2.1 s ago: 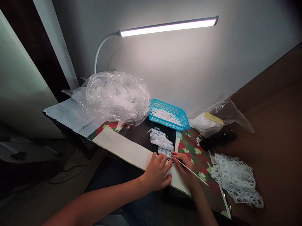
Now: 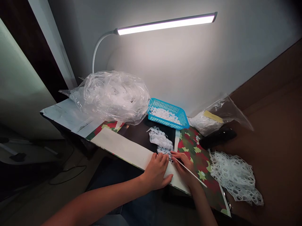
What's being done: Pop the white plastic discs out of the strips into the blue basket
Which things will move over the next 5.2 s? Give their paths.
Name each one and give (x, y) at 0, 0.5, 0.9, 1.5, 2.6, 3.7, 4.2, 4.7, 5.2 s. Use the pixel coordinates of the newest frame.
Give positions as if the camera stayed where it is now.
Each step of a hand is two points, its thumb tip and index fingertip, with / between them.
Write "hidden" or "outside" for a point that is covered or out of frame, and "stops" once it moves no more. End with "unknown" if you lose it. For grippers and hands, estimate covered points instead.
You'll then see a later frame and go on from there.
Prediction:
thin white stick: (190, 172) (190, 172) (189, 171) (187, 174) (188, 169) (185, 172) (188, 172) (190, 163) (188, 164)
right hand: (175, 159)/(172, 158) (175, 159)/(172, 158) (175, 159)/(172, 157) (174, 159)/(170, 156) (173, 158)/(169, 156) (172, 156)/(167, 152) (176, 155)/(172, 150) (174, 155)/(170, 154) (173, 155)/(169, 155)

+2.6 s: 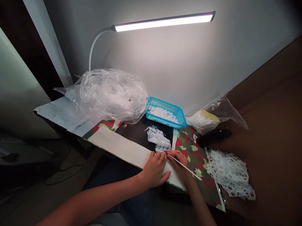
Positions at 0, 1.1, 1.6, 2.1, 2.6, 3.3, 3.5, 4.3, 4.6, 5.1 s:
thin white stick: (185, 168) (182, 170) (185, 170) (187, 161) (185, 162) (190, 166) (191, 164) (216, 172) (200, 163) (199, 161)
left hand: (172, 172)/(168, 157) (171, 172)/(167, 158) (172, 171)/(168, 157) (171, 171)/(168, 157) (170, 171)/(168, 158) (170, 170)/(168, 157) (170, 170)/(168, 158) (166, 167)/(167, 156) (165, 168)/(167, 155) (163, 152)/(160, 146)
right hand: (171, 156)/(167, 154) (170, 155)/(165, 151) (174, 154)/(169, 149) (171, 153)/(168, 153) (170, 154)/(167, 154) (177, 152)/(173, 149) (178, 152)/(175, 148) (206, 159)/(203, 156) (197, 155)/(192, 150) (177, 129)/(177, 121)

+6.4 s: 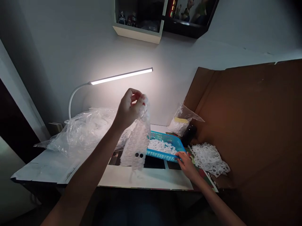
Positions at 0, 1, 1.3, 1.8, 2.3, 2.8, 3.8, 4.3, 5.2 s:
white perforated plastic disc strip: (137, 138) (142, 129) (140, 127) (138, 129) (139, 129) (135, 128) (137, 131) stops
blue plastic basket: (163, 147) (146, 137) stops
left hand: (146, 97)/(142, 98) (148, 107)/(148, 111) (145, 109)/(145, 112) (146, 111)/(146, 114) (147, 113)/(146, 115) (139, 109)/(138, 111) (144, 114)/(142, 116) (145, 118)/(146, 120) (145, 118)/(144, 121)
right hand: (177, 159)/(174, 158) (146, 113)/(147, 121) (145, 116)/(145, 123) (143, 122)/(141, 126) (147, 124)/(148, 123) (151, 133)/(150, 135) (145, 140)/(146, 142) (147, 121)/(147, 117) (147, 121)/(148, 121)

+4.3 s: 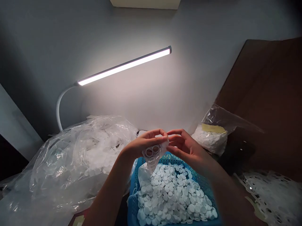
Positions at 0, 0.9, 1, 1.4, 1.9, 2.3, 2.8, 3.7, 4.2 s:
white perforated plastic disc strip: (150, 164) (155, 168) (155, 168) (152, 171) (153, 167) (156, 168) (160, 170) (150, 170) (158, 164)
left hand: (165, 138)/(165, 140) (165, 140)/(163, 143) (166, 142)/(163, 148) (167, 140)/(159, 149) (162, 137)/(156, 143) (166, 138)/(160, 152) (171, 132)/(170, 148) (170, 135)/(168, 150) (166, 131)/(161, 143)
right hand: (171, 146)/(168, 136) (171, 147)/(172, 146) (170, 146)/(171, 145) (172, 145)/(172, 138) (163, 152)/(164, 150) (166, 149)/(170, 143) (169, 142)/(170, 149) (168, 145)/(162, 147) (172, 143)/(177, 149)

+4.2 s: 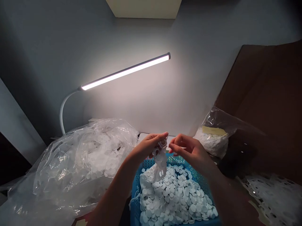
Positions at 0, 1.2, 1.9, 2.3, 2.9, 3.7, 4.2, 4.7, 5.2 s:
white perforated plastic disc strip: (159, 166) (158, 167) (155, 163) (151, 158) (156, 163) (155, 159) stops
left hand: (167, 133)/(161, 146) (165, 134)/(163, 142) (161, 130)/(158, 138) (156, 127)/(151, 134) (163, 131)/(162, 140) (162, 129)/(158, 138) (162, 129)/(157, 138) unknown
right hand: (172, 145)/(177, 151) (175, 166)/(175, 164) (170, 159)/(166, 160) (174, 171)/(170, 172) (172, 152)/(170, 153) (172, 163)/(167, 155) (173, 176)/(172, 180) (168, 163)/(163, 155) (166, 175)/(165, 183)

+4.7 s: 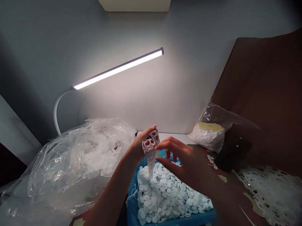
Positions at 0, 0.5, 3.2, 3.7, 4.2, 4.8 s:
white perforated plastic disc strip: (151, 158) (151, 157) (162, 171) (162, 170) (163, 171) (159, 171)
right hand: (161, 161)/(156, 153) (159, 173)/(158, 180) (163, 151)/(165, 152) (165, 150)/(170, 152) (167, 154)/(174, 158) (174, 134)/(181, 138)

